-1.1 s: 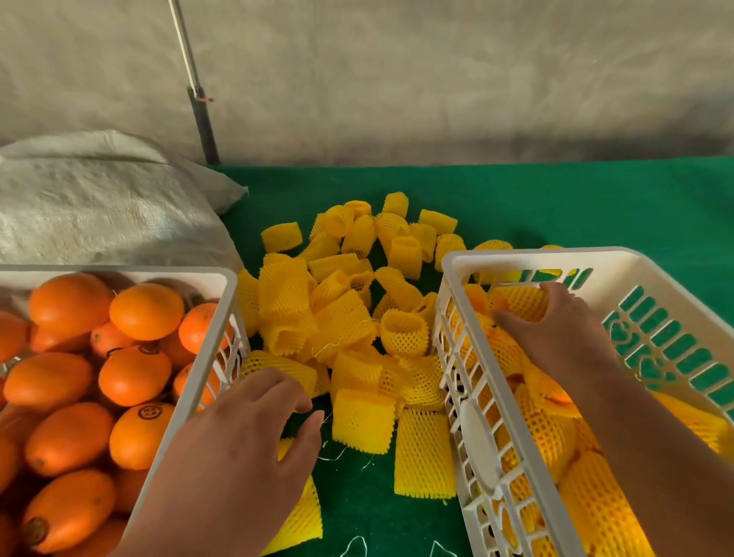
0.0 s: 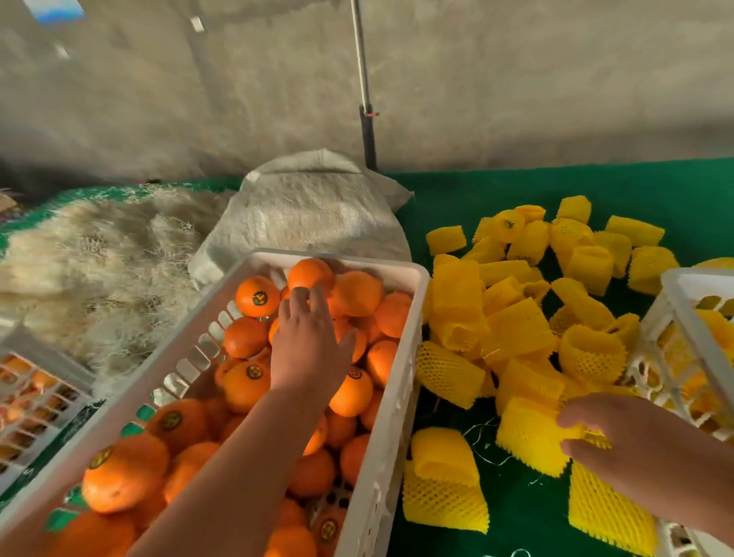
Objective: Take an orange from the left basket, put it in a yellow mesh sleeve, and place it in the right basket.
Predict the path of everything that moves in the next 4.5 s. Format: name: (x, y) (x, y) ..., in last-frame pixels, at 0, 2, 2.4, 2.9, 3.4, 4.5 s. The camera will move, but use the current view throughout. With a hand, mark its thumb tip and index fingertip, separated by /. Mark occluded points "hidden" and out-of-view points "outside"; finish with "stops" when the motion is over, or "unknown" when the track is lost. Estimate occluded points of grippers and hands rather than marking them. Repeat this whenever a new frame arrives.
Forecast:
orange: (357, 293) hidden hidden hidden (499, 515) (511, 502)
yellow mesh sleeve: (531, 382) (531, 382) (531, 396) (526, 412) (512, 429) (559, 420)
right hand: (554, 439)/(556, 426) (564, 490)/(537, 471) (560, 444)/(538, 429) (577, 461)/(531, 422) (533, 427)/(525, 437) (587, 433)/(563, 423)

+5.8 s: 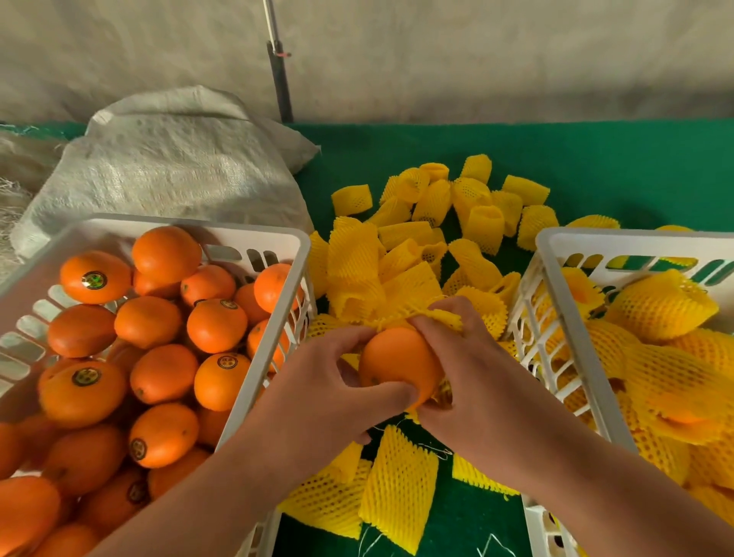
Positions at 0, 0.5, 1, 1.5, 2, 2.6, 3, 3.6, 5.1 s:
orange: (400, 365) (362, 324) (405, 344) (462, 315) (455, 306) (400, 336) (462, 308) outside outside
yellow mesh sleeve: (413, 333) (383, 294) (417, 335) (450, 310) (449, 306) (400, 330) (451, 305) outside outside
left hand: (420, 389)/(394, 329) (406, 348)/(344, 303) (408, 395)/(379, 307) (468, 402)/(414, 317) (383, 347)/(387, 353) (420, 373)/(387, 267) (393, 396)/(384, 304) (378, 456)/(358, 438) (233, 336)/(201, 293)
right hand: (394, 410)/(396, 326) (405, 398)/(391, 317) (374, 412)/(450, 240) (418, 346)/(513, 223) (419, 352)/(495, 223) (403, 383)/(463, 238) (424, 336)/(472, 253) outside outside/(632, 504)

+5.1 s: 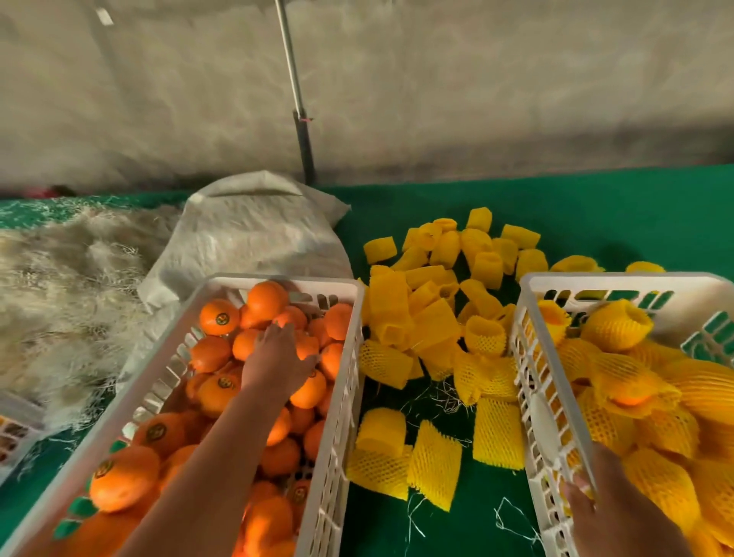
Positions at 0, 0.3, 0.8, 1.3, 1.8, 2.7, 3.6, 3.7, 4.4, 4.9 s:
orange with sticker: (303, 347) (301, 345) (400, 358) (395, 405) (404, 420) (409, 423) (453, 462) (459, 455) (507, 526) (481, 507)
yellow mesh sleeve: (435, 464) (435, 464) (435, 464) (435, 464) (438, 399) (452, 376) (491, 409) (503, 418) (501, 478) (497, 473)
left hand: (316, 355)/(292, 326) (315, 357)/(285, 323) (418, 386)/(395, 328) (415, 424)/(400, 387) (423, 440)/(415, 395) (426, 452)/(435, 387) (475, 442)/(457, 403) (461, 409)/(462, 406) (554, 524)/(448, 428) (512, 526)/(480, 497)
right hand: (567, 490)/(585, 450) (561, 493)/(582, 450) (551, 471)/(581, 437) (417, 485)/(437, 412) (443, 390)/(458, 415) (471, 373)/(486, 389) (571, 478)/(506, 429) (566, 486)/(520, 450) (528, 535)/(519, 436) outside/(478, 522)

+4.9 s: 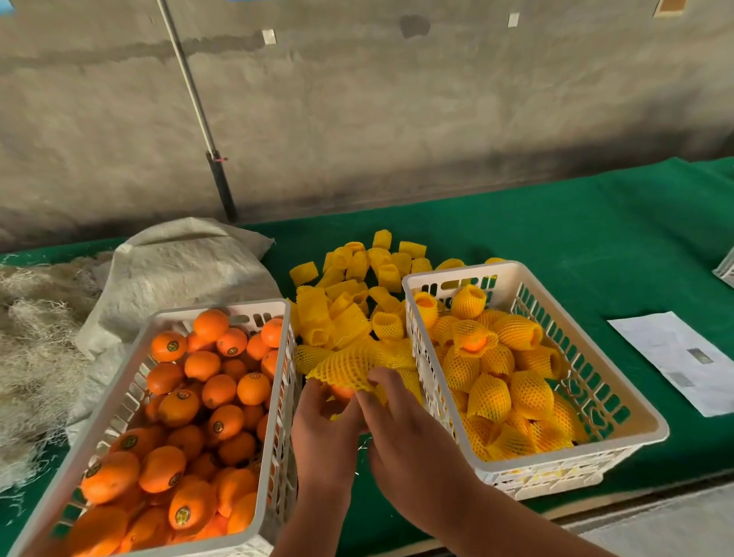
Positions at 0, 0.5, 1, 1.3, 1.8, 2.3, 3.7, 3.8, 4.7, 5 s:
orange with sticker: (347, 385) (378, 381) (421, 362) (486, 361) (473, 365) (460, 372) stops
orange with sticker: (192, 505) (192, 505) (192, 505) (192, 505) (192, 505) (192, 505) (193, 506) (189, 509) (320, 369) (320, 379)
yellow mesh sleeve: (356, 370) (372, 380) (415, 365) (480, 363) (470, 365) (460, 372) stops
left hand: (365, 393)/(354, 390) (391, 428)/(367, 374) (384, 436)/(368, 391) (307, 459)/(265, 408) (289, 467)/(267, 420) (293, 467)/(267, 411) (205, 509)/(212, 478) (190, 528)/(209, 476) (338, 393)/(327, 353) (337, 402)/(329, 362)
right hand: (360, 441)/(348, 394) (373, 377)/(373, 353) (408, 365)/(412, 357) (466, 357)/(475, 360) (466, 345)/(479, 368) (445, 386)/(473, 363) (447, 432)/(451, 410) (445, 431)/(450, 408) (440, 405)/(449, 375) (431, 424)/(445, 400)

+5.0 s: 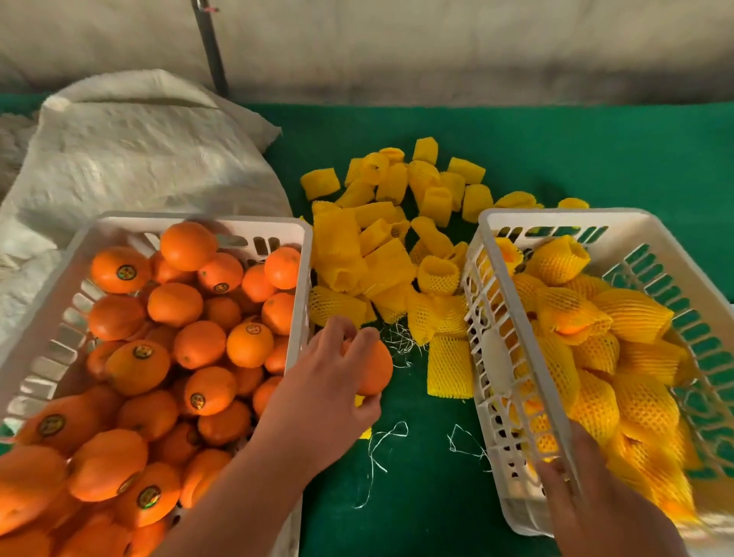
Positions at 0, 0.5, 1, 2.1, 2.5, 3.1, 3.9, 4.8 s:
orange with sticker: (364, 364) (366, 372) (366, 377) (393, 462) (385, 449) (404, 392) (405, 385) (423, 379)
yellow mesh sleeve: (450, 366) (450, 366) (448, 362) (426, 416) (426, 409) (430, 405) (443, 371) (443, 374)
left hand: (384, 400)/(378, 338) (385, 419)/(376, 349) (390, 414)/(379, 347) (414, 505)/(429, 410) (417, 483)/(407, 398) (415, 365)/(405, 364) (440, 414)/(413, 345) (432, 414)/(405, 339)
right hand: (534, 458)/(550, 417) (427, 424)/(439, 421) (450, 414)/(452, 409) (456, 447)/(433, 425) (449, 437)/(436, 388) (409, 433)/(425, 360) (396, 453)/(414, 363) (373, 425)/(480, 313)

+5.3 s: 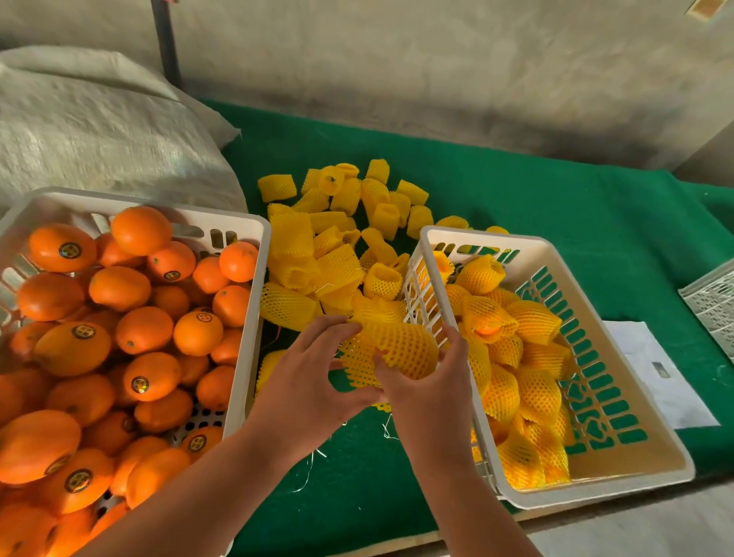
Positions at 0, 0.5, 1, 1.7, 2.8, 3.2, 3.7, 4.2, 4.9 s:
orange with sticker: (401, 354) (383, 370) (399, 380) (592, 430) (592, 442) stops
yellow mesh sleeve: (390, 356) (376, 375) (390, 381) (587, 426) (592, 442) stops
yellow mesh sleeve: (287, 400) (287, 400) (287, 400) (287, 400) (287, 400) (286, 392) (352, 418) (380, 440) (374, 456)
left hand: (391, 396)/(364, 324) (379, 372)/(377, 345) (402, 426)/(391, 338) (395, 424)/(389, 380) (313, 427)/(312, 398) (298, 473)/(298, 424) (378, 437)/(381, 433) (428, 484)/(414, 488) (408, 507)/(422, 510)
right hand: (371, 355)/(442, 316) (359, 407)/(404, 312) (392, 390)/(418, 343) (569, 432)/(594, 427) (490, 403)/(491, 430) (497, 408)/(499, 434) (504, 405)/(504, 420) (458, 449)/(447, 445) (420, 498)/(414, 447)

